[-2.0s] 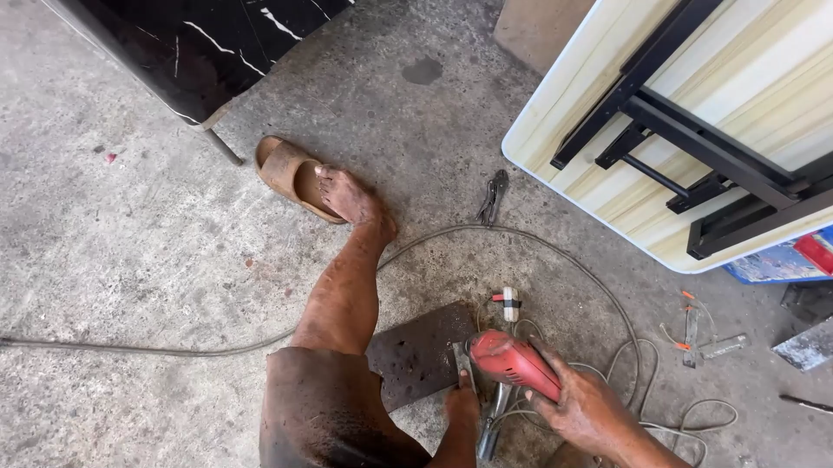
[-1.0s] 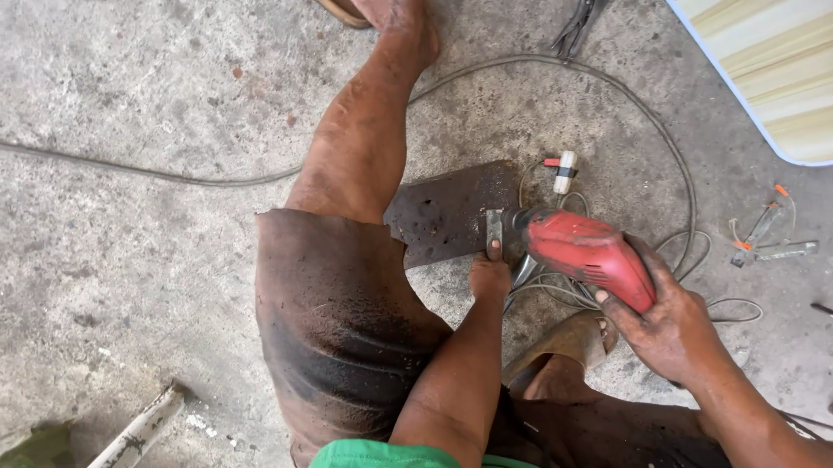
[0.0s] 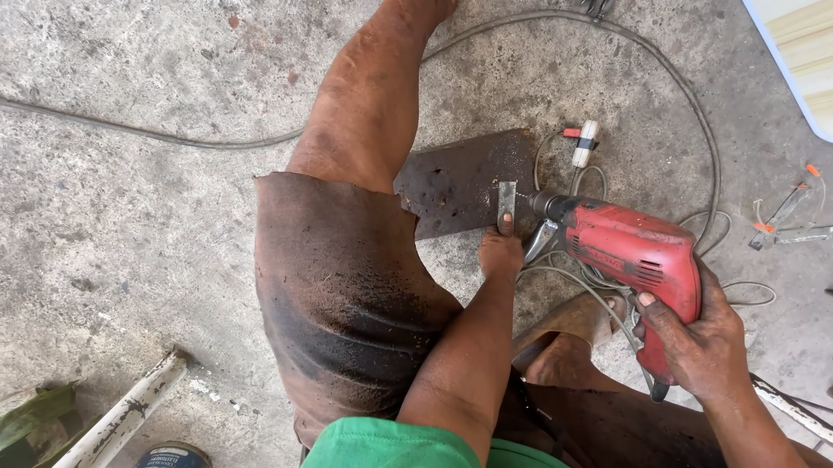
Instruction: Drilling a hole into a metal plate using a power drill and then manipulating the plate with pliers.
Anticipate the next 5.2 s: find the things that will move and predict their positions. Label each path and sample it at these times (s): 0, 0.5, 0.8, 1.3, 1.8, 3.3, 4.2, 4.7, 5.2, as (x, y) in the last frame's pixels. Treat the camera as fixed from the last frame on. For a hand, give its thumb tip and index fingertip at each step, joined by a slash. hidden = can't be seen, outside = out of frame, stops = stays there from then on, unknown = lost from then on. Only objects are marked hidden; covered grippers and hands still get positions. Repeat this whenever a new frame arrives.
red power drill: (631, 254) (625, 249) (625, 248) (610, 233) (603, 230) (593, 230) stops
right hand: (646, 306)/(673, 256) (642, 301)/(672, 249) (640, 298)/(670, 245) (627, 288)/(664, 221) (622, 290)/(655, 216) (615, 287)/(640, 215) (618, 290)/(643, 215) stops

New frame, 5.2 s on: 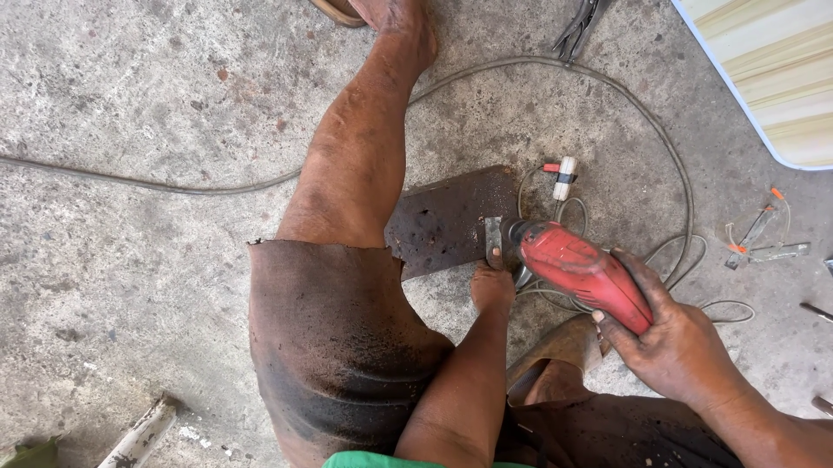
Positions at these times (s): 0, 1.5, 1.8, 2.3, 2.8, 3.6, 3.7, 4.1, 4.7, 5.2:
left hand: (496, 258)/(489, 277) (504, 250)/(510, 268) (506, 252)/(509, 268) (507, 253)/(511, 267) (509, 256)/(512, 269) (508, 253)/(511, 269) (509, 255)/(512, 269) (508, 253)/(512, 269) (512, 259)/(509, 273) (514, 259)/(509, 271)

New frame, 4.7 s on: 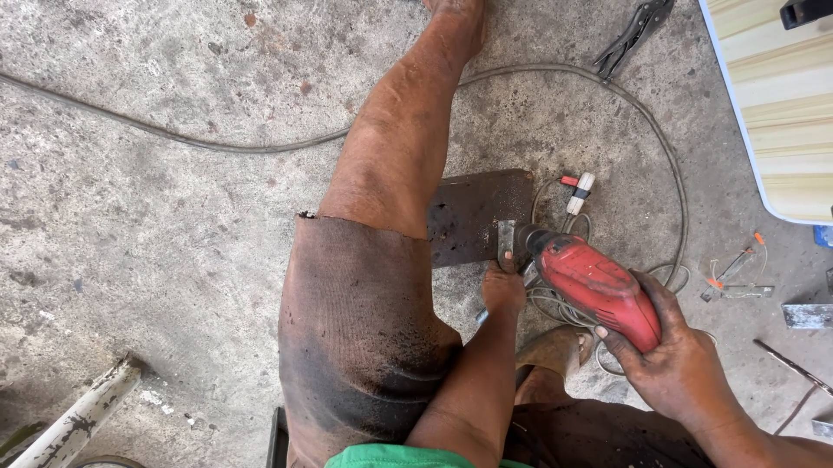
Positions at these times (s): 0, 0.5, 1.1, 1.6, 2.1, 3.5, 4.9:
red power drill: (596, 286) (598, 285) (597, 285) (599, 285) (598, 286) (615, 298) (589, 285)
right hand: (608, 343)/(641, 274) (609, 343)/(642, 272) (611, 344)/(642, 272) (614, 347)/(643, 269) (614, 346)/(643, 274) (626, 350)/(666, 299) (608, 345)/(638, 273)

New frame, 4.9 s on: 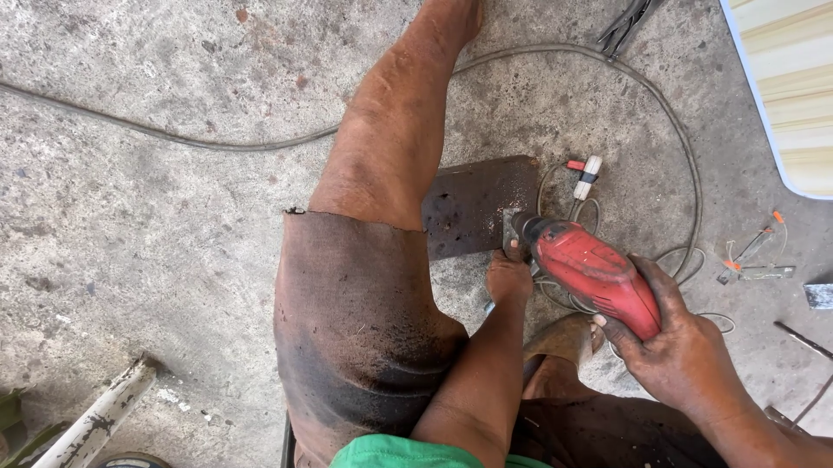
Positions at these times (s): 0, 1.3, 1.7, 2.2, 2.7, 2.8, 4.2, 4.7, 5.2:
left hand: (515, 246)/(509, 263) (515, 251)/(508, 260) (514, 259)/(505, 267) (517, 252)/(505, 262) (514, 257)/(504, 263) (517, 251)/(505, 264) (515, 267)/(501, 262) (514, 252)/(511, 263) (516, 252)/(507, 266)

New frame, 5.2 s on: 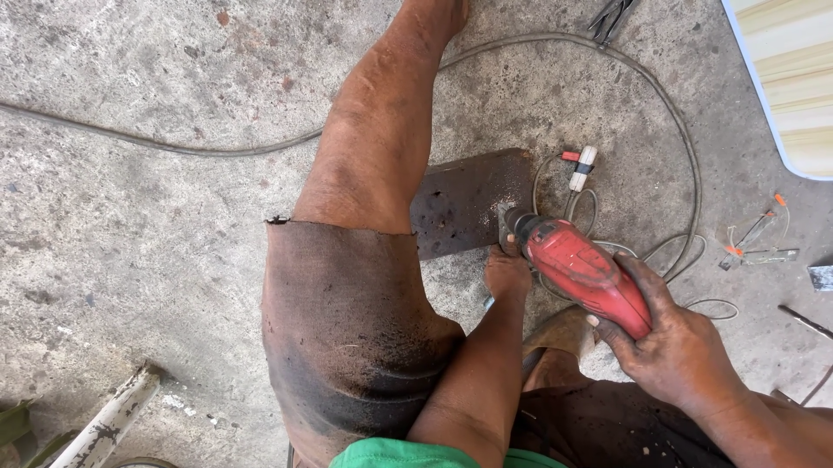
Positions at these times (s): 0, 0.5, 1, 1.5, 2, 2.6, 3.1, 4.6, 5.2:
red power drill: (584, 269) (586, 267) (584, 267) (584, 268) (584, 266) (583, 267) (584, 268) (603, 283) (817, 427)
small flat metal plate: (504, 227) (504, 227) (502, 226) (502, 226) (501, 227) (500, 227) (501, 226) hidden (592, 233)
left hand: (511, 244)/(503, 258) (512, 250)/(502, 256) (510, 248)/(502, 257) (508, 252)/(503, 255) (509, 249)/(503, 259) (509, 246)/(506, 260) (510, 247)/(507, 252) (506, 234)/(508, 252) (584, 224)/(607, 258)
right hand: (604, 330)/(631, 258) (609, 331)/(631, 255) (607, 332)/(629, 257) (605, 331)/(629, 254) (606, 329)/(629, 255) (604, 329)/(627, 254) (605, 332)/(629, 256) (617, 349)/(657, 273) outside

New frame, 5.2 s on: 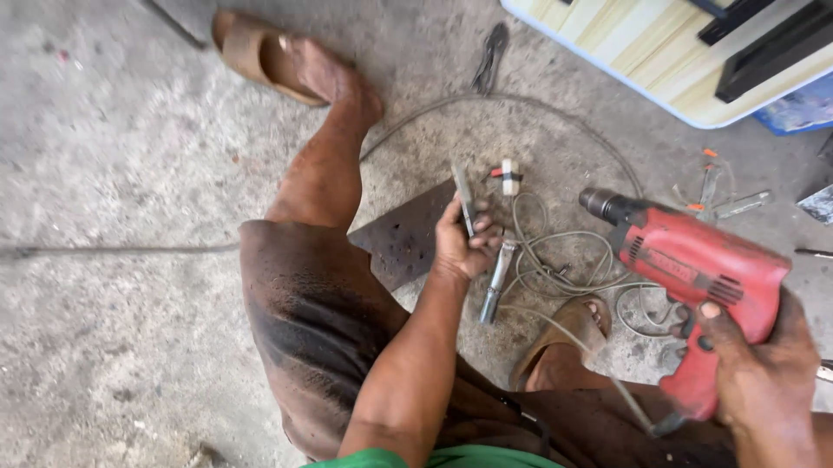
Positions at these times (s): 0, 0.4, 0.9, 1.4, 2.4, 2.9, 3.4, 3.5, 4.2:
red power drill: (696, 269) (657, 317) (636, 305) (627, 286) (528, 249) (519, 250) (565, 247) (571, 249) (575, 252)
small flat metal plate: (463, 199) (537, 231) (541, 228) (468, 211) (452, 235) (452, 232) (453, 207) (454, 202) (448, 189)
left hand: (459, 196)/(481, 210) (523, 224)/(566, 259) (542, 246)/(549, 246) (478, 228)/(478, 222) (455, 245)/(464, 262) (457, 243)/(468, 255) (463, 221)/(463, 220) (465, 216)/(467, 214) (456, 202)/(467, 209)
right hand: (711, 316)/(741, 288) (667, 339)/(677, 327) (646, 320)/(652, 312) (636, 307)/(648, 293) (540, 281)/(556, 249) (533, 282)/(548, 246) (580, 288)/(600, 254) (583, 292)/(603, 257) (581, 303)/(607, 262)

